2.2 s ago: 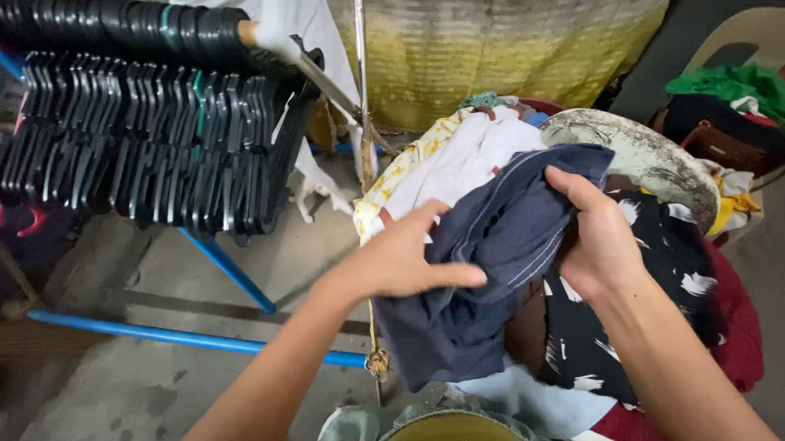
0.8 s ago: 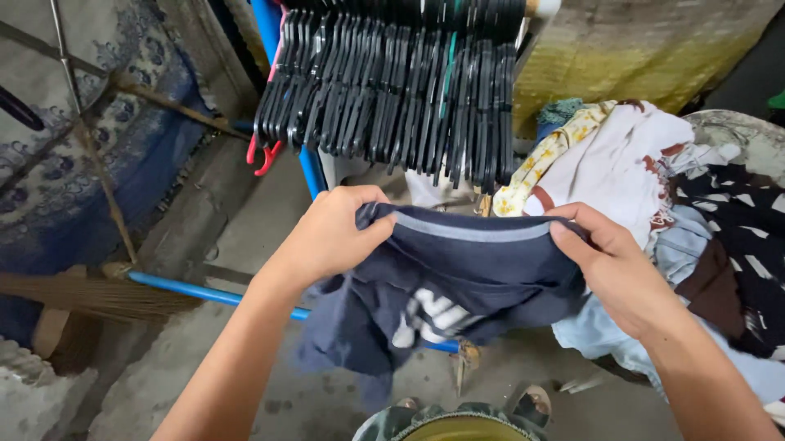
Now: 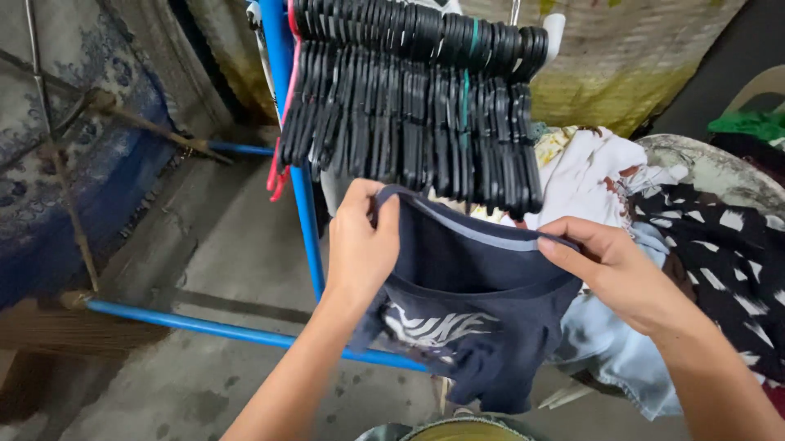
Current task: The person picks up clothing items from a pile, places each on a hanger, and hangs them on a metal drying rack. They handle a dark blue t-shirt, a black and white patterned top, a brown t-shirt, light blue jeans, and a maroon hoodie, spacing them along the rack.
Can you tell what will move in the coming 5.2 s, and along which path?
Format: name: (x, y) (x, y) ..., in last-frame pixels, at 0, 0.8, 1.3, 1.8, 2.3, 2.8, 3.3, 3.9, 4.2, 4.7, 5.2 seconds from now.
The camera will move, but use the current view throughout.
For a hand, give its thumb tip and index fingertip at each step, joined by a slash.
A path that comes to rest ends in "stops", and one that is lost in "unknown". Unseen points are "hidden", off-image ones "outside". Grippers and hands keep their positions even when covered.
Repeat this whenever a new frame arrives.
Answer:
navy Nike t-shirt: (466, 300) (453, 310) (514, 299) (505, 302) (489, 305) (499, 305) (525, 283) (511, 302) (518, 329) (515, 316) (524, 298)
black plastic hanger: (531, 129) (543, 130) (550, 123) (562, 131) (648, 206) (740, 149) (547, 217) (538, 248) (519, 251) (513, 240) (514, 206)
left hand: (388, 196)/(390, 205) (464, 206)/(466, 208) (503, 199)/(506, 207) (510, 197)/(507, 204) (494, 198)/(496, 210) (511, 203)/(511, 212) (526, 161)/(538, 157) (409, 218)/(418, 209) (427, 238)/(431, 232) (468, 241)/(443, 223) (420, 239)/(409, 256)
right hand: (542, 245)/(530, 247) (546, 101)/(540, 115) (545, 97)/(550, 108) (555, 98)/(553, 104) (650, 197)/(647, 189) (721, 200)/(753, 233) (571, 241)/(567, 237) (594, 263)/(592, 263) (546, 257)/(554, 268) (524, 242)/(522, 243) (598, 208)/(568, 193)

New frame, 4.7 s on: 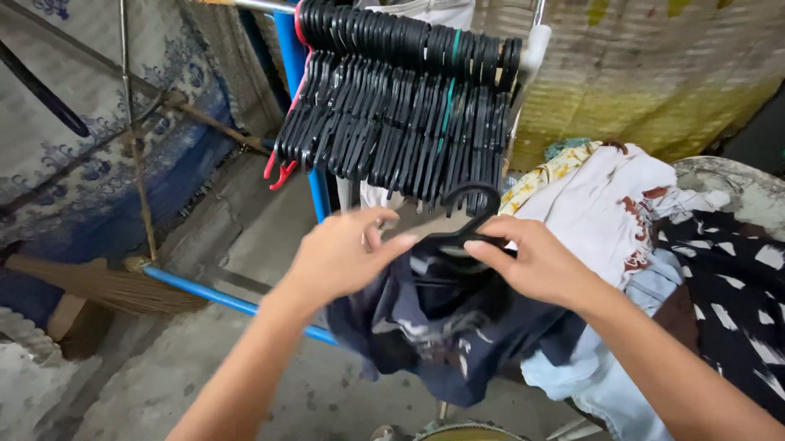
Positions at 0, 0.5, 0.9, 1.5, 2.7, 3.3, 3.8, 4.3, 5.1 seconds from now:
navy Nike t-shirt: (451, 318) (459, 301) (452, 297) (475, 307) (332, 330) (190, 331) (179, 275) (186, 218) (229, 176)
black plastic hanger: (456, 245) (454, 213) (446, 193) (467, 204) (277, 225) (130, 240) (118, 185) (139, 133) (209, 90)
left hand: (408, 241)/(397, 225) (364, 235)/(355, 250) (352, 227)/(316, 244) (343, 241)/(347, 243) (165, 288)/(183, 277) (31, 279)/(53, 284) (39, 213)/(52, 223) (89, 143)/(101, 149) (177, 90)/(187, 96)
right hand: (471, 249)/(470, 251) (541, 221)/(520, 206) (583, 186)/(579, 207) (592, 197)/(576, 196) (394, 219)/(402, 234) (259, 256)/(266, 260) (243, 203)/(246, 197) (213, 175)/(221, 164) (228, 151)/(241, 143)

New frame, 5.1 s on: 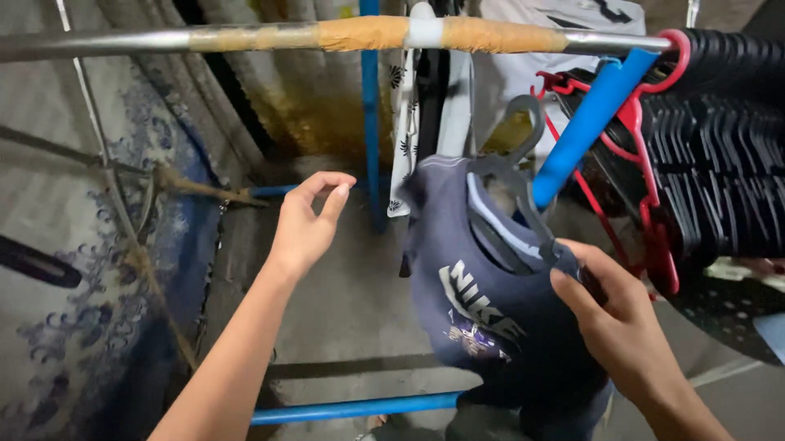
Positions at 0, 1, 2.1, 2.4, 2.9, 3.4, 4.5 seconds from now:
navy Nike t-shirt: (497, 300) (491, 118) (481, 119) (482, 127) (485, 118) (493, 113) (493, 113)
black plastic hanger: (507, 184) outside outside (473, 2) outside stops
left hand: (343, 184)/(355, 187) (349, 139)/(362, 138) (345, 122)/(360, 123) (350, 119)/(363, 121) (356, 115)/(368, 118) (369, 114)/(382, 116) (444, 112)/(427, 102)
right hand: (557, 276)/(544, 251) (533, 74)/(540, 58) (486, 40)/(486, 33) (481, 51)/(486, 42) (483, 52)/(487, 44) (503, 88)/(514, 75) (467, 138)/(490, 98)

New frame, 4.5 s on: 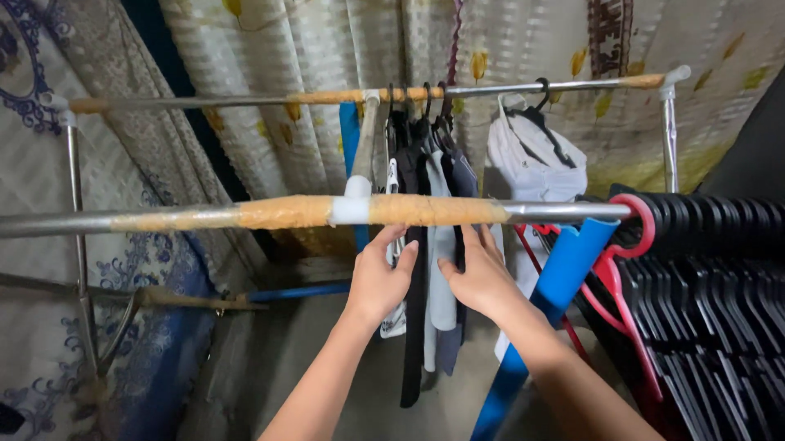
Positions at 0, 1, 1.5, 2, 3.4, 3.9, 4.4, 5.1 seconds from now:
left hand: (414, 241)/(402, 225) (443, 358)/(434, 316) outside outside outside outside outside outside
right hand: (442, 260)/(466, 217) (491, 368)/(510, 298) outside outside outside outside outside outside

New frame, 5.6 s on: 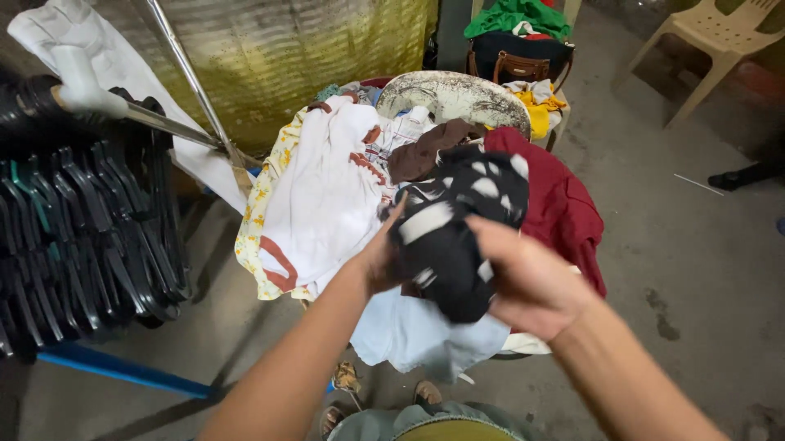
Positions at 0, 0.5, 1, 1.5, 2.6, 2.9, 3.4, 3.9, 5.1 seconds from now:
black and white patterned top: (460, 227) (404, 259) (364, 249) (271, 239) outside outside outside outside outside
left hand: (404, 198)/(420, 223) (355, 256)/(368, 265) (224, 273)/(252, 340) (230, 382)/(224, 370) outside outside outside outside outside
right hand: (450, 251)/(436, 236) (443, 228)/(418, 222) (411, 128)/(387, 128) (253, 154)/(184, 135) outside outside outside (93, 419)/(67, 407) outside

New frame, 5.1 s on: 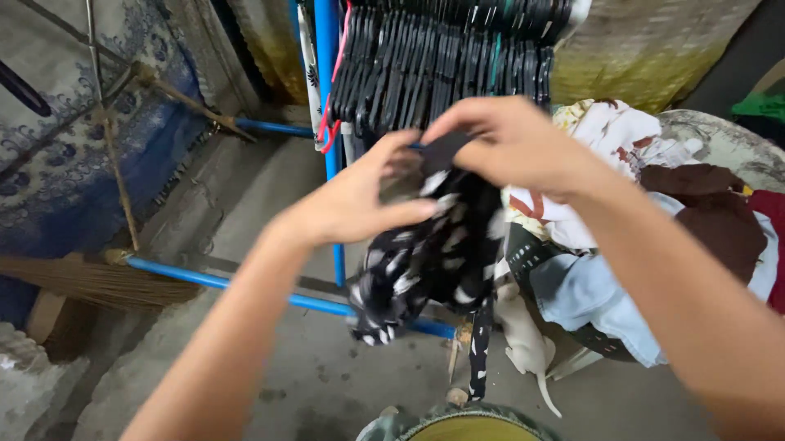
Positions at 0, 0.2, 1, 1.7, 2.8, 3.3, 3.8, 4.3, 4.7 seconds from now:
black and white patterned top: (429, 251) (438, 250) (394, 227) (368, 228) (423, 247) (428, 248) (481, 214) (466, 230) (453, 241)
black plastic hanger: (546, 80) (546, 80) (546, 80) (546, 80) (546, 80) (546, 80) (550, 98) (564, 91) (588, 162)
left hand: (432, 211)/(419, 133) (451, 167)/(435, 160) (383, 83)/(377, 62) (313, 106)/(290, 85) (316, 140)/(318, 152) (420, 123)/(417, 129) (454, 96)/(447, 117) (456, 110)/(452, 128) (438, 114)/(436, 128)
right hand: (456, 151)/(425, 145) (451, 151)/(425, 140) (427, 284)/(427, 259) (440, 234)/(442, 224) (517, 206)/(508, 197) (565, 115)/(559, 119) (533, 71)/(544, 89) (544, 58)/(538, 77) (590, 147)/(581, 154)

